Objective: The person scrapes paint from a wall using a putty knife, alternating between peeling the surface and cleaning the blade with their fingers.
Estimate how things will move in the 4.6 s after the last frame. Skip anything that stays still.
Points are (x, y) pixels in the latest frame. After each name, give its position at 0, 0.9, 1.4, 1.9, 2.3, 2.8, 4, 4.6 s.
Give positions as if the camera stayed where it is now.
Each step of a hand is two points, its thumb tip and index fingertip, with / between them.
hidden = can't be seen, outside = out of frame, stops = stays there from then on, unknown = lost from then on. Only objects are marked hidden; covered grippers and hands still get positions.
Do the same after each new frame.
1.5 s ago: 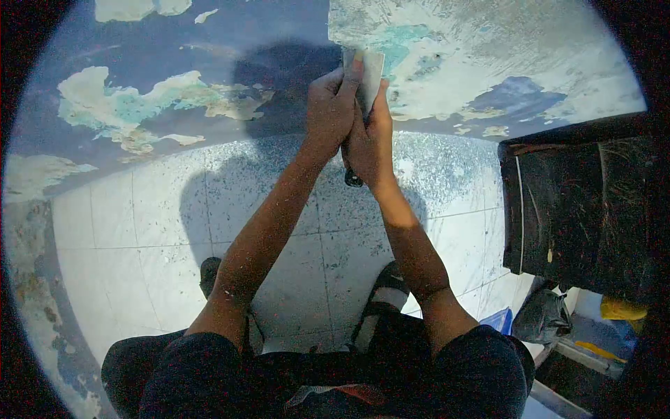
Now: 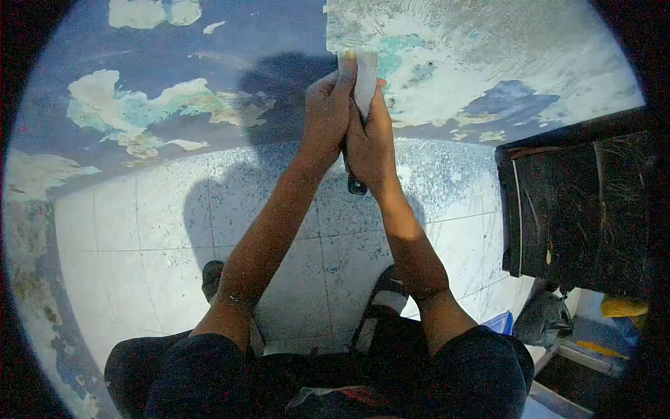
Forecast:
metal putty knife with black handle: (363, 107) (364, 104) (360, 105) (357, 101) (359, 96) (365, 79) (359, 105) (361, 103)
left hand: (354, 61)/(370, 88) (348, 60)/(376, 84) (349, 63)/(368, 83) (344, 63)/(351, 92) (350, 56)/(356, 83) (358, 35)/(361, 66) (349, 67)/(361, 88) (350, 61)/(367, 89)
right hand: (348, 99)/(359, 75) (350, 99)/(361, 78) (345, 98)/(354, 77) (339, 100)/(347, 77) (342, 94)/(347, 68) (350, 71)/(351, 54) (345, 103)/(353, 80) (344, 98)/(357, 76)

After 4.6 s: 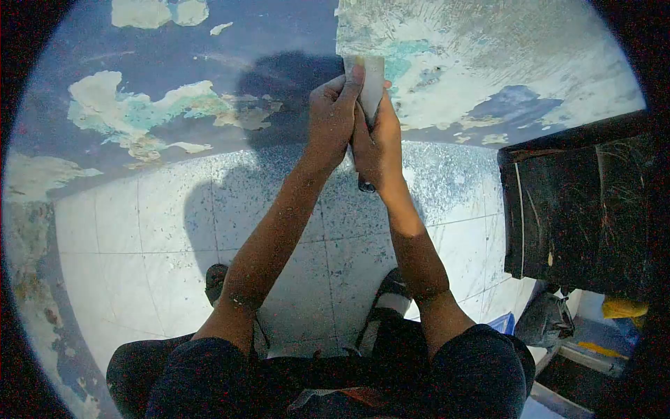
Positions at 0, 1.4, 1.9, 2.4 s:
metal putty knife with black handle: (370, 108) (363, 124) (364, 124) (354, 100)
left hand: (359, 66)/(376, 94) (352, 88)/(365, 111) (354, 93)/(362, 114) (344, 58)/(362, 82)
right hand: (352, 102)/(365, 80) (355, 132)/(353, 121) (355, 136)/(359, 115) (339, 116)/(345, 90)

